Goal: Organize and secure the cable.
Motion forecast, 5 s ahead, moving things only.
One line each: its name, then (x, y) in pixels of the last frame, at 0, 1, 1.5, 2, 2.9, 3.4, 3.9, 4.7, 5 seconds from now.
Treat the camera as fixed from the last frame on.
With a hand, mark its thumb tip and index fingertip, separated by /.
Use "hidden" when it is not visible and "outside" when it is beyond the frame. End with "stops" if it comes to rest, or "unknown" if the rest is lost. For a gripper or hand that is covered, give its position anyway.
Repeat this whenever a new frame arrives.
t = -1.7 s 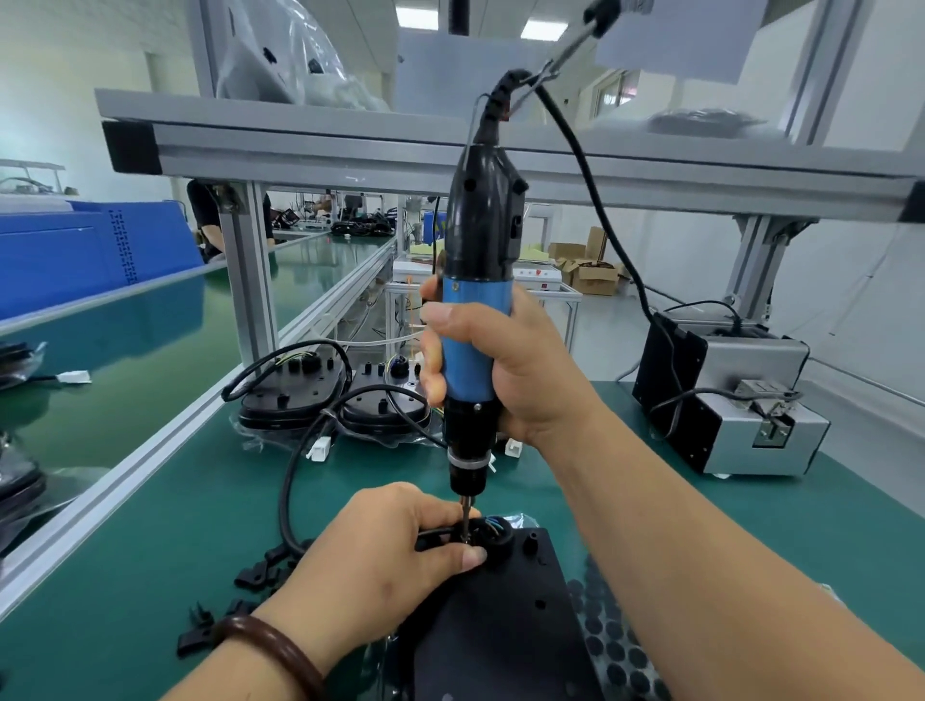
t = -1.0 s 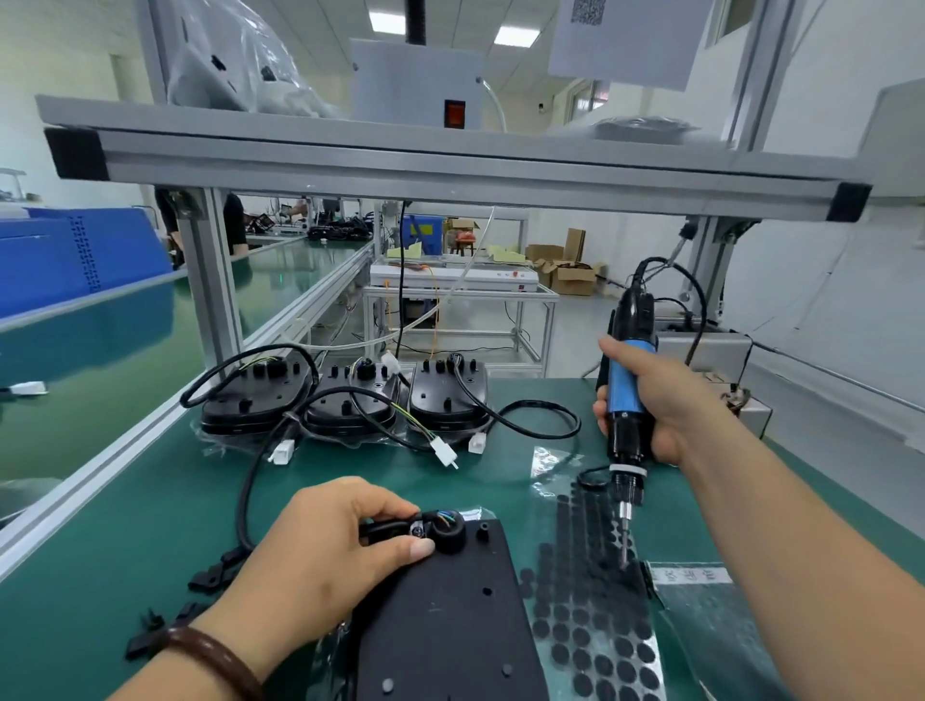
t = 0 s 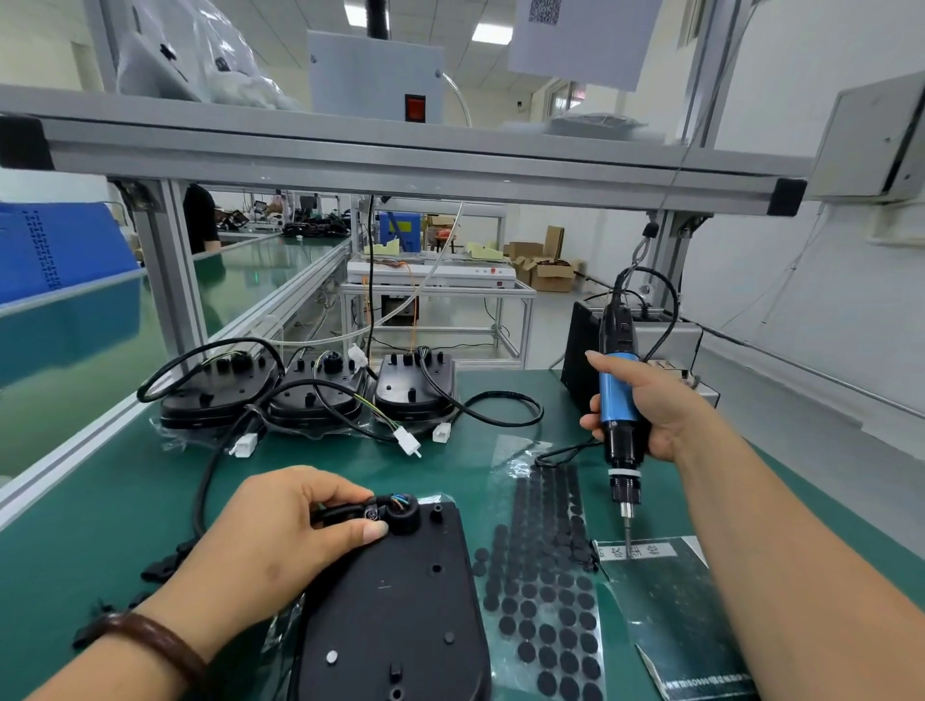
blue and black electric screwdriver: (619, 403) (706, 411) stops
black plastic base with cable: (393, 604) (446, 557) stops
clear sheet of black dot stickers: (542, 578) (542, 578) (526, 551) (530, 537) (539, 504) (525, 504) (518, 500) stops
left hand: (385, 534)/(377, 512) (481, 439)/(486, 421) (501, 445)/(516, 451) (490, 438)/(499, 437) (486, 399)/(456, 370) (500, 384)/(475, 361) (504, 378)/(501, 351) (511, 376)/(510, 350) (514, 377)/(521, 356)
right hand: (581, 356)/(590, 373) (535, 407)/(546, 426) (551, 468)/(559, 471) (562, 445)/(572, 449) (511, 388)/(506, 393) (513, 380)/(499, 381) (519, 378)/(504, 389) (524, 381)/(509, 391) (529, 385)/(518, 402)

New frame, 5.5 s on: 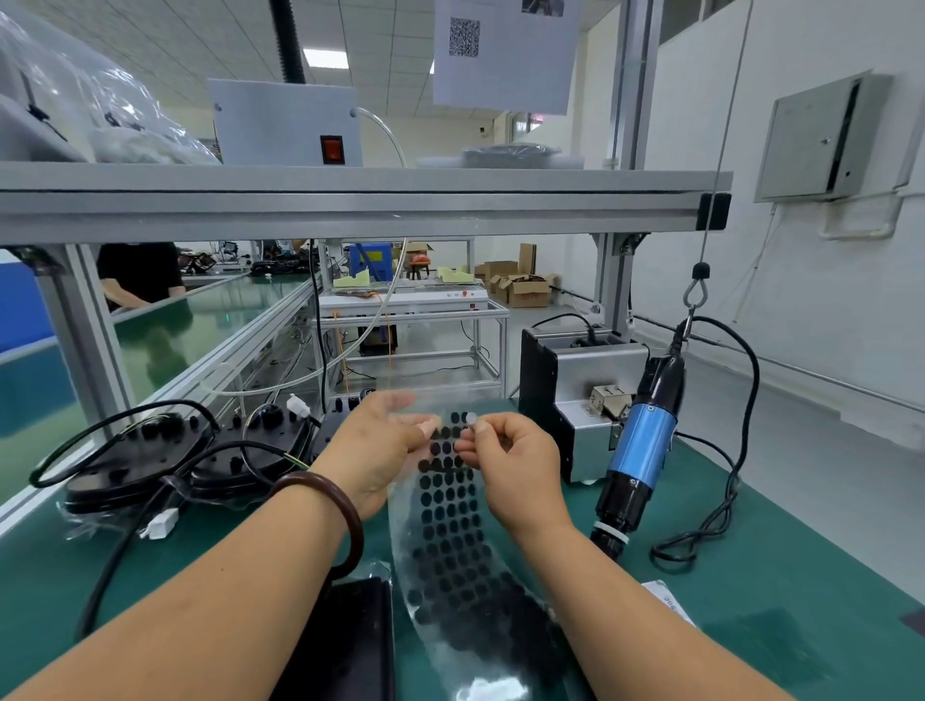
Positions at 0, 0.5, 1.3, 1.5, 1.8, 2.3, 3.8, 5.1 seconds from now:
black plastic base with cable: (344, 650) (344, 650) (344, 650) (344, 650) (344, 650) (344, 650) outside outside
clear sheet of black dot stickers: (460, 556) (477, 629) stops
small black round sticker: (471, 419) (447, 422) (403, 428) (397, 434) (386, 444) (349, 557) hidden hidden
left hand: (433, 433)/(419, 405) (437, 447)/(435, 370) (374, 454)/(395, 414) (365, 462)/(389, 418) (346, 483)/(367, 427) (281, 559)/(308, 492) (274, 692)/(273, 682) outside/(311, 688)
right hand: (478, 425)/(465, 434) (469, 427)/(453, 445) (408, 418)/(397, 437) (399, 427)/(391, 446) (388, 433)/(388, 458) (347, 559)/(364, 573) (356, 641)/(359, 678) (359, 504)/(355, 518)

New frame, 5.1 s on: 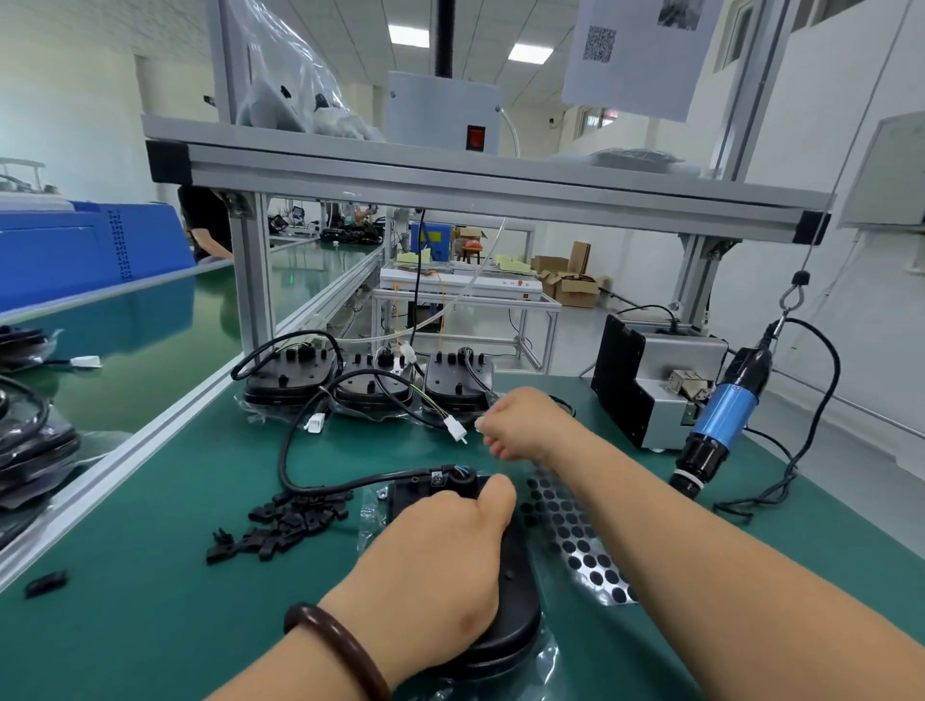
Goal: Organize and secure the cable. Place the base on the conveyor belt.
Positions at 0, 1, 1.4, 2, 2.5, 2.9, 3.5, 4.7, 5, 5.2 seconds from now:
black plastic base with cable: (499, 578) (461, 555) (461, 555) (461, 555) (461, 555) (461, 555) (475, 606) outside hidden hidden
left hand: (469, 537)/(489, 518) (394, 288)/(387, 257) (580, 561)/(595, 536) (547, 549)/(522, 540) (450, 432)/(476, 377) (390, 440)/(391, 433) (373, 510)/(355, 474) unknown
right hand: (483, 426)/(479, 436) (511, 334)/(529, 347) (461, 383)/(466, 386) (534, 529)/(529, 496) (531, 479)/(507, 460) (489, 474)/(497, 478) (513, 496)/(492, 492) outside outside outside

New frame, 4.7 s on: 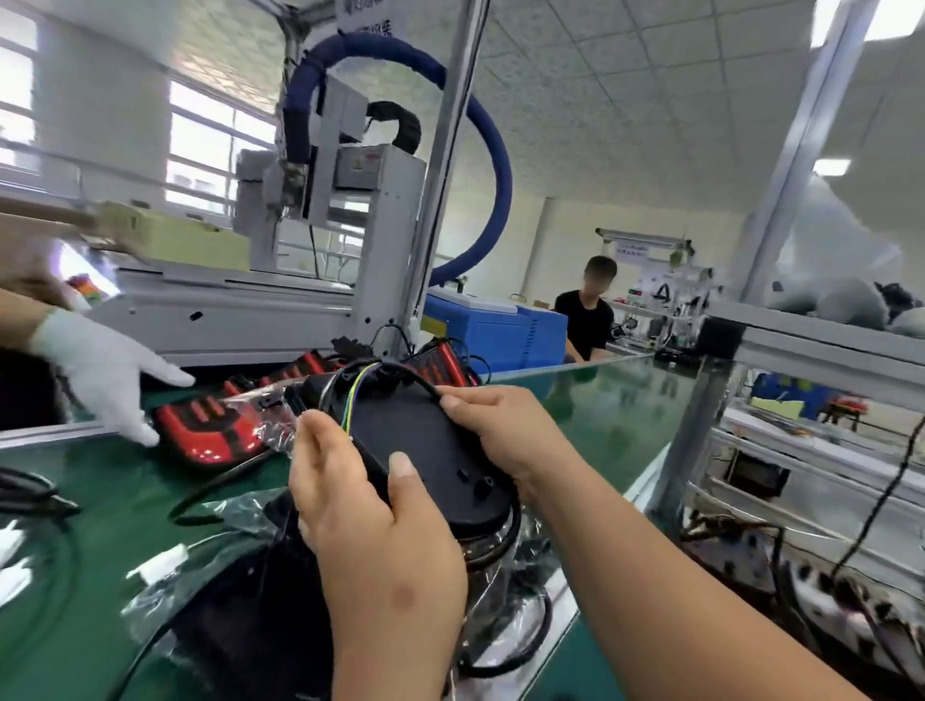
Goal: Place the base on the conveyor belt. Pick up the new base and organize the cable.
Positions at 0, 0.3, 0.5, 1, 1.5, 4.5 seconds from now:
black plastic base with cable: (419, 455) (367, 469) (305, 512) (178, 628) (206, 633) hidden
left hand: (388, 452)/(302, 398) (337, 473)/(245, 431) unknown
right hand: (440, 401)/(426, 394) (396, 400)/(383, 393) (346, 437)/(333, 430) (288, 510)/(278, 502) (310, 502)/(305, 493) outside

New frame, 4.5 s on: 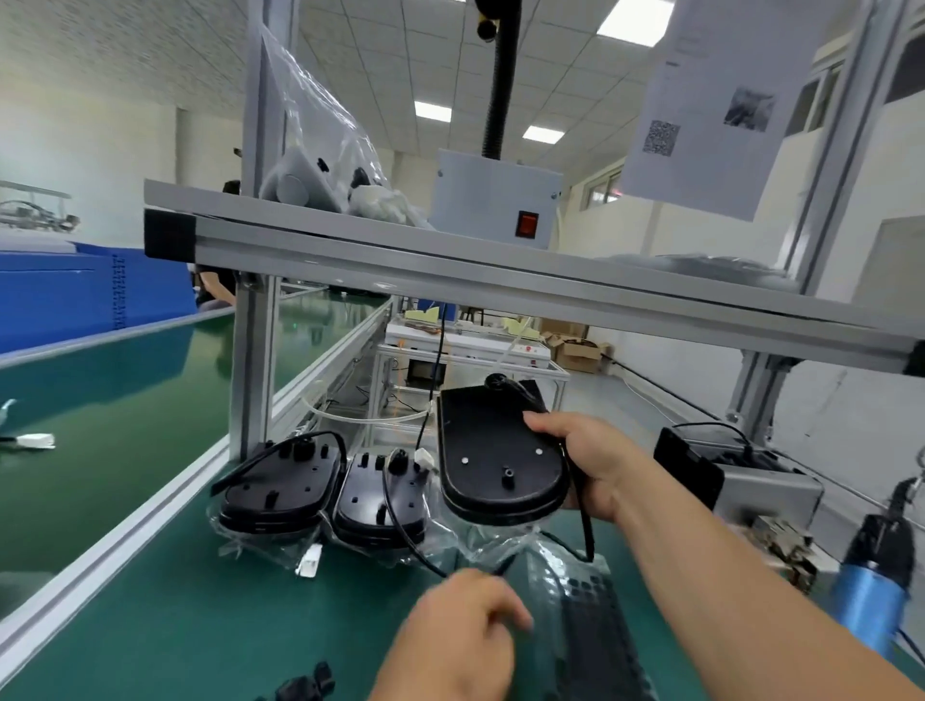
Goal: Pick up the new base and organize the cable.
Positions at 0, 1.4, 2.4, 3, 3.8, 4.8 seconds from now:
black plastic base with cable: (499, 451) outside outside outside outside outside
left hand: (492, 620)/(547, 633) (477, 692)/(409, 582) outside/(453, 682) (500, 669)/(510, 681) (526, 606)/(508, 602) (519, 558)/(536, 551)
right hand: (519, 422)/(513, 435) (549, 541)/(539, 505) (561, 490)/(633, 404) (566, 497)/(591, 407) (567, 514)/(571, 402) (673, 446)/(678, 460)

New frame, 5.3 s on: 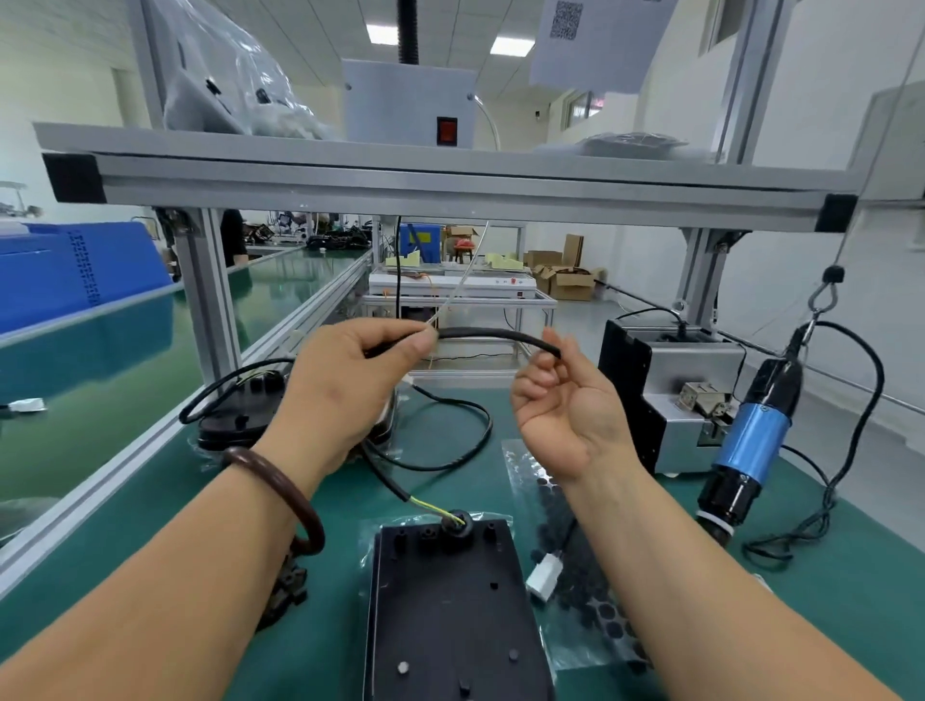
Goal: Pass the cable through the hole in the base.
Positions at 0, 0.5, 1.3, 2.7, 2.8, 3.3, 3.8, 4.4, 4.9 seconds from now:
black plastic base with cable: (455, 619) (455, 619) (455, 619) (455, 619) (455, 619) (455, 619) (455, 619) (473, 633) (472, 638)
left hand: (434, 329)/(437, 328) (399, 370)/(420, 319) (413, 353)/(420, 351) (461, 513)/(465, 477) (450, 495)/(456, 480) (442, 475)/(446, 482) (444, 491)/(451, 500) (413, 533)/(425, 527) (417, 544)/(429, 517)
right hand: (552, 334)/(542, 336) (493, 368)/(471, 370) (565, 386)/(559, 406) (597, 415)/(595, 409) (578, 415)/(571, 413) (459, 487)/(455, 490) (459, 487)/(457, 493) (506, 416)/(472, 483) (414, 532)/(430, 533)

